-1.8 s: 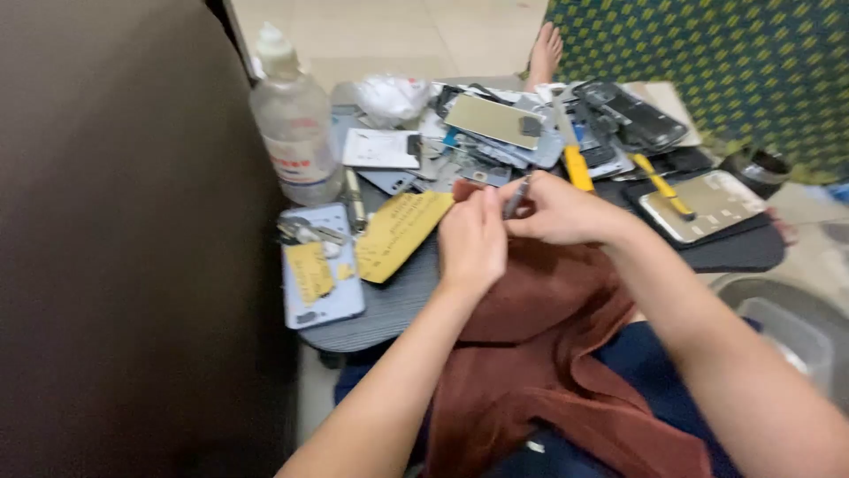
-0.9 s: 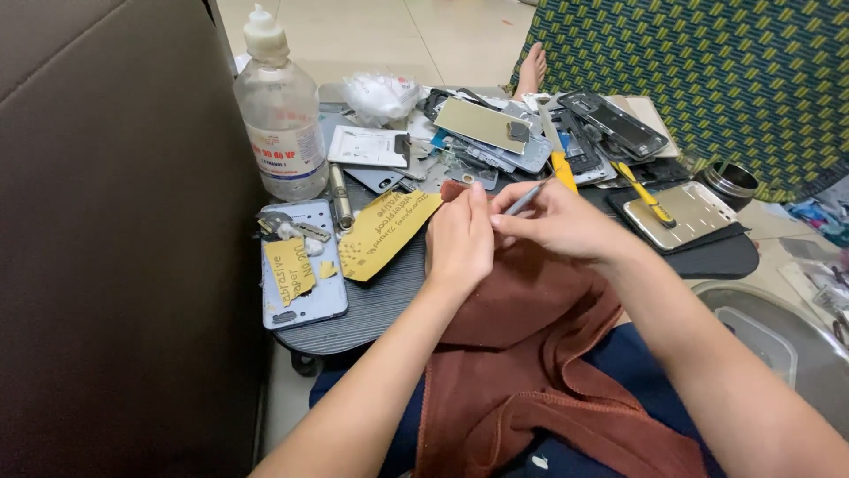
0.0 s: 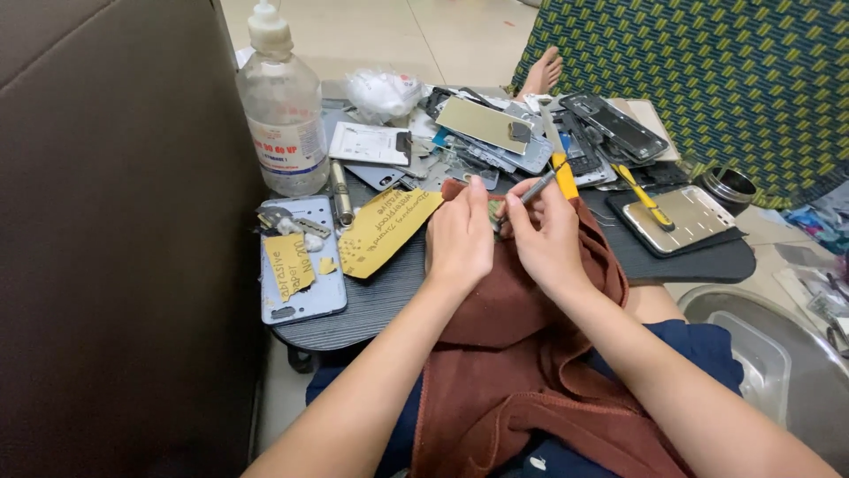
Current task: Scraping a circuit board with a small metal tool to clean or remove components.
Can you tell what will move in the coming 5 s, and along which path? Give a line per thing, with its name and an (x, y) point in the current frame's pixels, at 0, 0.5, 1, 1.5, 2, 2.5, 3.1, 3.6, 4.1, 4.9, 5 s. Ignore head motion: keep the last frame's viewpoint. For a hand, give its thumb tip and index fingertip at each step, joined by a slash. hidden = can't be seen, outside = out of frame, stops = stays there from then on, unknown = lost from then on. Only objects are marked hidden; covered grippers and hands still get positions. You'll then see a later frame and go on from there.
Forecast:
small grey metal screwdriver: (532, 193) (526, 194) (521, 199) (576, 190) (549, 215) (535, 223) (537, 224) (527, 225) (533, 227) (557, 214) (570, 210)
left hand: (476, 180)/(491, 204) (474, 181)/(490, 206) (476, 180)/(490, 212) (477, 184)/(486, 207) (505, 242)/(484, 209) (504, 243)/(483, 218) (503, 244)/(482, 215) (502, 242)/(483, 212) (499, 242)/(484, 212) (494, 237)/(487, 219) (494, 225)/(493, 217)
right hand: (512, 197)/(509, 194) (505, 202)/(510, 179) (505, 201)/(505, 166) (554, 164)/(561, 169) (524, 182)/(509, 214) (507, 183)/(501, 224) (507, 185)/(506, 231) (499, 190)/(511, 239) (506, 187)/(514, 239) (535, 173)/(511, 206) (549, 174)/(523, 202)

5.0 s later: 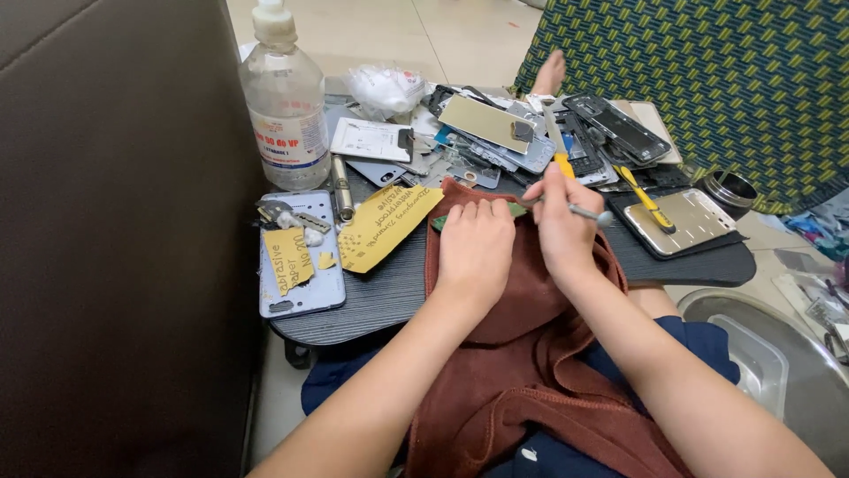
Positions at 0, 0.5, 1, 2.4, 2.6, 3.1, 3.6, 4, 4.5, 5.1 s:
small grey metal screwdriver: (573, 208) (582, 205) (574, 208) (534, 222) (546, 226) (539, 227) (535, 222) (539, 224) (543, 229) (536, 224)
left hand: (496, 222)/(495, 214) (502, 180)/(510, 182) (485, 222)/(491, 176) (496, 228)/(483, 197) stops
right hand: (552, 171)/(526, 200) (568, 167)/(541, 186) (549, 173)/(533, 187) (500, 186)/(495, 223) (513, 180)/(498, 216) (507, 182)/(495, 215) (500, 183)/(504, 222) stops

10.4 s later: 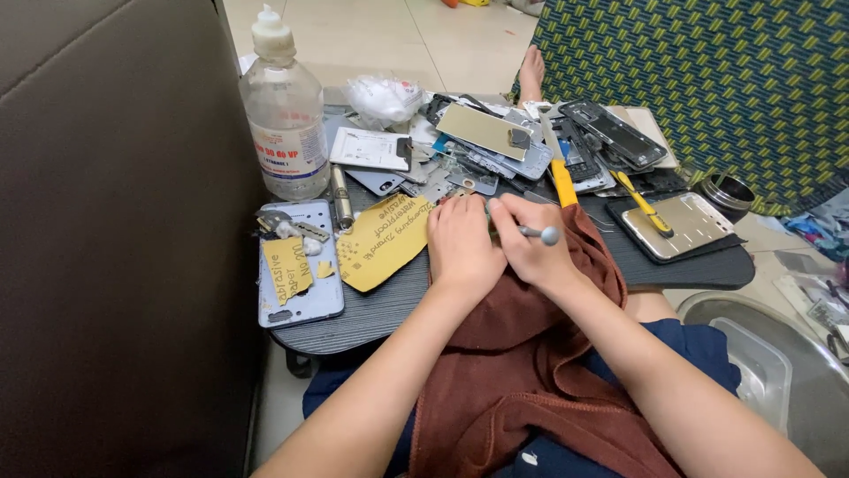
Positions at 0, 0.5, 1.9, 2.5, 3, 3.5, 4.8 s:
small grey metal screwdriver: (528, 231) (535, 231) (533, 195) (535, 192) (538, 192) (515, 200) (539, 203)
right hand: (494, 200)/(501, 232) (513, 202)/(510, 208) (504, 196)/(506, 205) (506, 194)/(505, 205) (512, 196)/(517, 187) (489, 202)/(505, 178) (507, 198)/(511, 209)

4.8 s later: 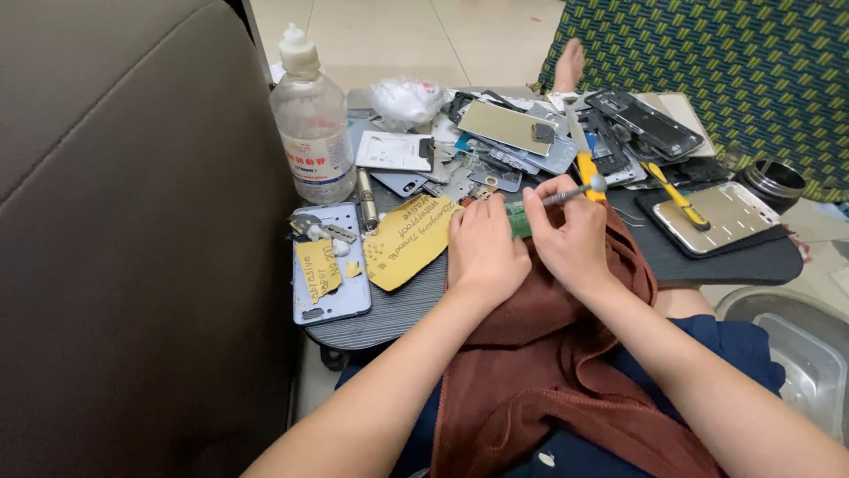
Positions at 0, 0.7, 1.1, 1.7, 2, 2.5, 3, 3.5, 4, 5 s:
small grey metal screwdriver: (562, 197) (554, 234) (559, 239) (560, 233) (557, 232) (554, 230) (566, 236) (552, 232) (556, 232) (562, 230)
right hand: (528, 193)/(533, 203) (519, 199)/(518, 224) (524, 192)/(521, 226) (529, 188)/(526, 223) (529, 189)/(527, 225) (525, 193)/(533, 231) (534, 190)/(531, 227) (523, 196)/(534, 232) (529, 189)/(535, 228) (536, 188)/(542, 228)

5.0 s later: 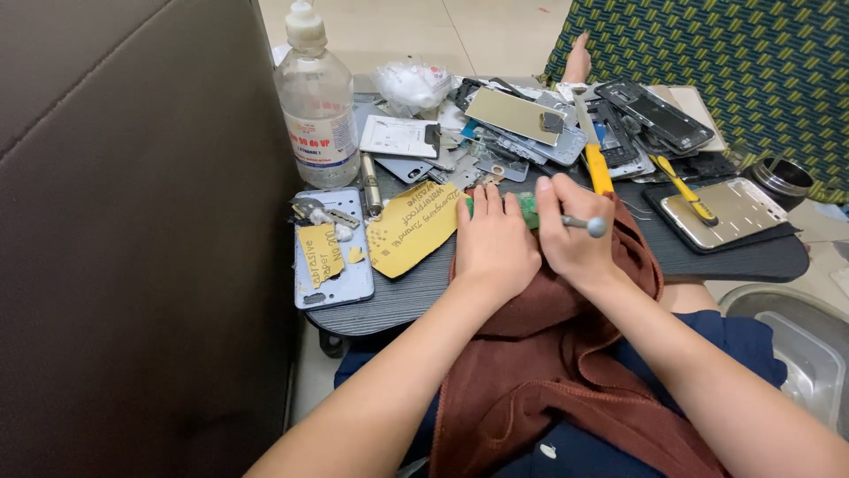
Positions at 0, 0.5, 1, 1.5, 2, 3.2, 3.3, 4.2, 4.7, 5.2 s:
small grey metal screwdriver: (572, 222) (571, 218) (565, 217) (575, 220) (560, 219) (595, 197) (589, 199) (591, 201) (590, 208) (589, 200)
right hand: (547, 178)/(551, 220) (546, 179)/(555, 223) (536, 177)/(548, 219) (550, 181)/(552, 223) (536, 181)/(546, 219) (567, 174)/(550, 211) stops

